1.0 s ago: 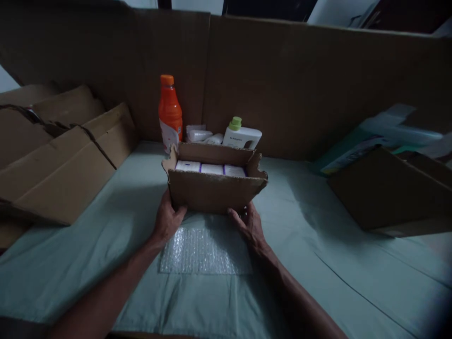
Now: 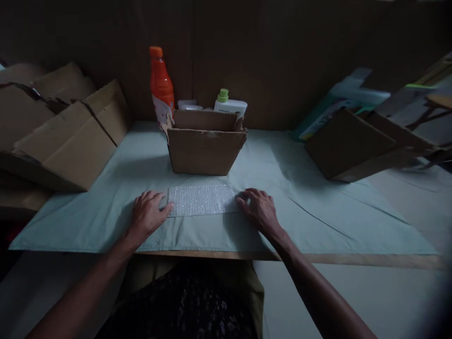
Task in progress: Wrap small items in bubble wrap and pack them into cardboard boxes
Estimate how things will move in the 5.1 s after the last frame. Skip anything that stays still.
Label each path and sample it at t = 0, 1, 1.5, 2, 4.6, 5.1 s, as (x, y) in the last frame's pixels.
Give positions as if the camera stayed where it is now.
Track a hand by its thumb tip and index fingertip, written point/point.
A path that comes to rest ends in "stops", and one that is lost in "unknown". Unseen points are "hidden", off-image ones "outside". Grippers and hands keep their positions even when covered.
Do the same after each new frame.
cardboard box with white and purple packs: (205, 144) (205, 144) (205, 144) (209, 142) hidden (364, 195)
wide bubble wrap sheet: (203, 200) (210, 108) (206, 130) (206, 130) hidden hidden
left hand: (172, 202)/(168, 197) (177, 114)/(181, 117) (179, 138)/(179, 138) (181, 120)/(182, 123) (284, 255)/(290, 239) (287, 279)/(292, 253)
right hand: (239, 200)/(240, 197) (245, 114)/(236, 112) (235, 137)/(229, 140) unknown

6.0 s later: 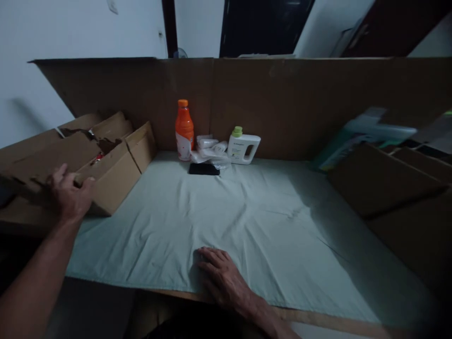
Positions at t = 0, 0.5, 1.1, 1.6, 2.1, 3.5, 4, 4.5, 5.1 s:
cardboard box with clear snack bag: (107, 179) (180, 216) (212, 189) (223, 184) hidden (218, 168) stops
bubble wrap strip: hidden hidden hidden hidden (231, 141) (262, 198) (237, 231) (236, 240) (214, 248)
left hand: (99, 172)/(87, 177) (141, 240)/(123, 215) (191, 211)/(184, 197) (195, 213)/(191, 196) unknown
right hand: (206, 281)/(196, 269) (224, 259)/(230, 231) (236, 211)/(234, 203) (249, 168)/(244, 168) (236, 145)/(235, 142) (277, 202)/(263, 191) (263, 227)/(259, 220) (251, 216)/(251, 215) (229, 215)/(228, 202)

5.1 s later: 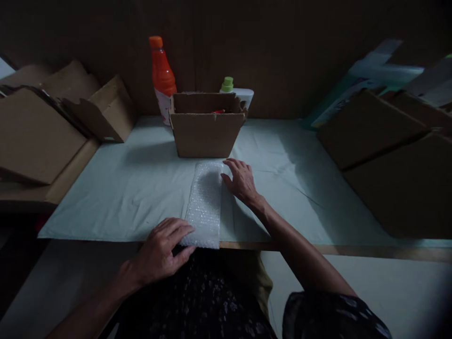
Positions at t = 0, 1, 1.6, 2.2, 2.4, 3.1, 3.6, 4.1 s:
bubble wrap strip: (205, 204) (207, 207) (206, 196) (208, 196) (208, 195) (206, 195) (204, 199) (203, 206)
left hand: (193, 245)/(199, 232) (198, 252)/(207, 236) (200, 226)/(206, 222) (195, 209)/(198, 189) (195, 209)/(199, 188) (194, 212)/(200, 199) (196, 214)/(201, 201) (194, 214)/(199, 202)
right hand: (220, 175)/(219, 163) (207, 180)/(204, 170) (216, 223)/(208, 199) (215, 209)/(211, 196) (216, 219)/(213, 205) (215, 222)/(210, 211) (215, 220)/(211, 211) (215, 218)/(211, 207)

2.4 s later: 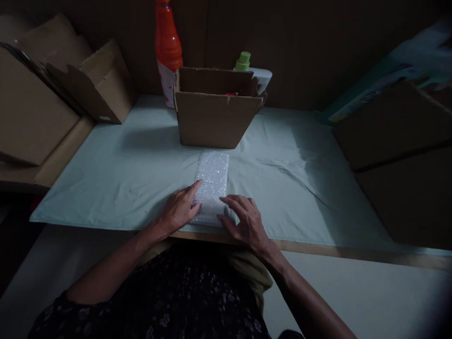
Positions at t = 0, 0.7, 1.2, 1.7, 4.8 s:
cardboard box with clear snack bag: (215, 109) (215, 109) (215, 109) (215, 109) (207, 153)
bubble wrap strip: (211, 188) (209, 188) (207, 192) (205, 200) (238, 161)
left hand: (197, 202)/(202, 180) (196, 205)/(203, 192) (197, 208)/(203, 194) (196, 207)/(202, 196) (174, 180)/(163, 155)
right hand: (218, 214)/(216, 199) (217, 217)/(213, 206) (217, 216)/(213, 205) (217, 213)/(214, 202) (256, 187)/(260, 166)

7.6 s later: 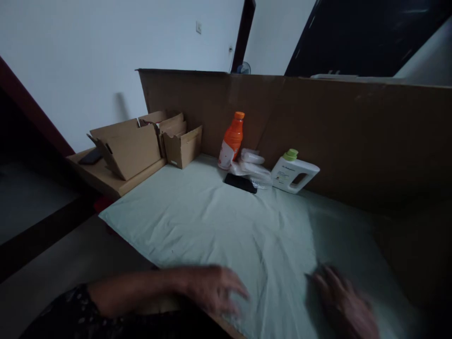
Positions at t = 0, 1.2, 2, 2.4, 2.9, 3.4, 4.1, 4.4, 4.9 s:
cardboard box with red packets: (183, 146) (190, 182) (230, 203) (257, 207) (257, 196) (264, 202) (263, 205) (253, 199) (251, 203)
bubble wrap strip: hidden hidden hidden hidden hidden hidden (263, 154) (315, 178) (303, 235)
left hand: (229, 297)/(248, 294) (164, 189)/(172, 188) (206, 216)/(201, 202) (226, 221)/(222, 208) (224, 224)/(218, 199) (225, 216)/(225, 204) (224, 218)/(224, 204) (223, 216)/(221, 209) (223, 217)/(219, 209)
right hand: (297, 268)/(293, 252) (239, 239)/(238, 227) (248, 231)/(250, 221) (299, 225)/(293, 226) (268, 170)/(262, 170) (275, 175)/(273, 178) (268, 161)/(267, 158) (316, 189)/(321, 188) (296, 262)/(299, 249)

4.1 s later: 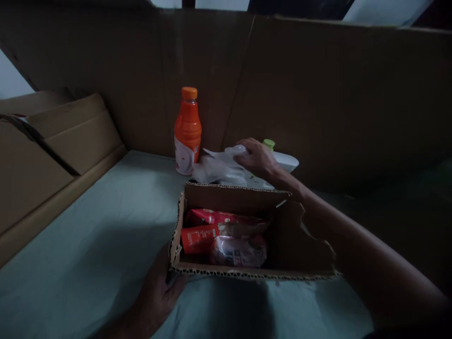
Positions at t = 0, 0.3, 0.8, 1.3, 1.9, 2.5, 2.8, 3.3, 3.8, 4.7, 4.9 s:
cardboard box with red packets: (240, 235) (225, 230) (225, 238) (229, 240) (232, 242) (252, 229) (235, 212) (235, 209) (232, 214) stops
bubble wrap strip: (230, 153) (328, 204) (321, 321) outside outside outside outside outside outside outside outside
left hand: (186, 267)/(185, 240) (183, 269)/(181, 249) (183, 270)/(179, 251) (183, 271)/(180, 249) (181, 271)/(183, 250) (197, 248)/(207, 224) (188, 233)/(194, 211) (190, 231)/(195, 207) (184, 288)/(188, 256) outside/(198, 316) (214, 333)/(217, 290)
right hand: (237, 157)/(236, 152) (307, 198)/(313, 195) (294, 312)/(293, 286) (271, 284)/(267, 251) (265, 283)/(261, 264) (272, 272)/(276, 267) (255, 253)/(256, 242) (253, 248)/(253, 234) (290, 315)/(282, 286) outside outside

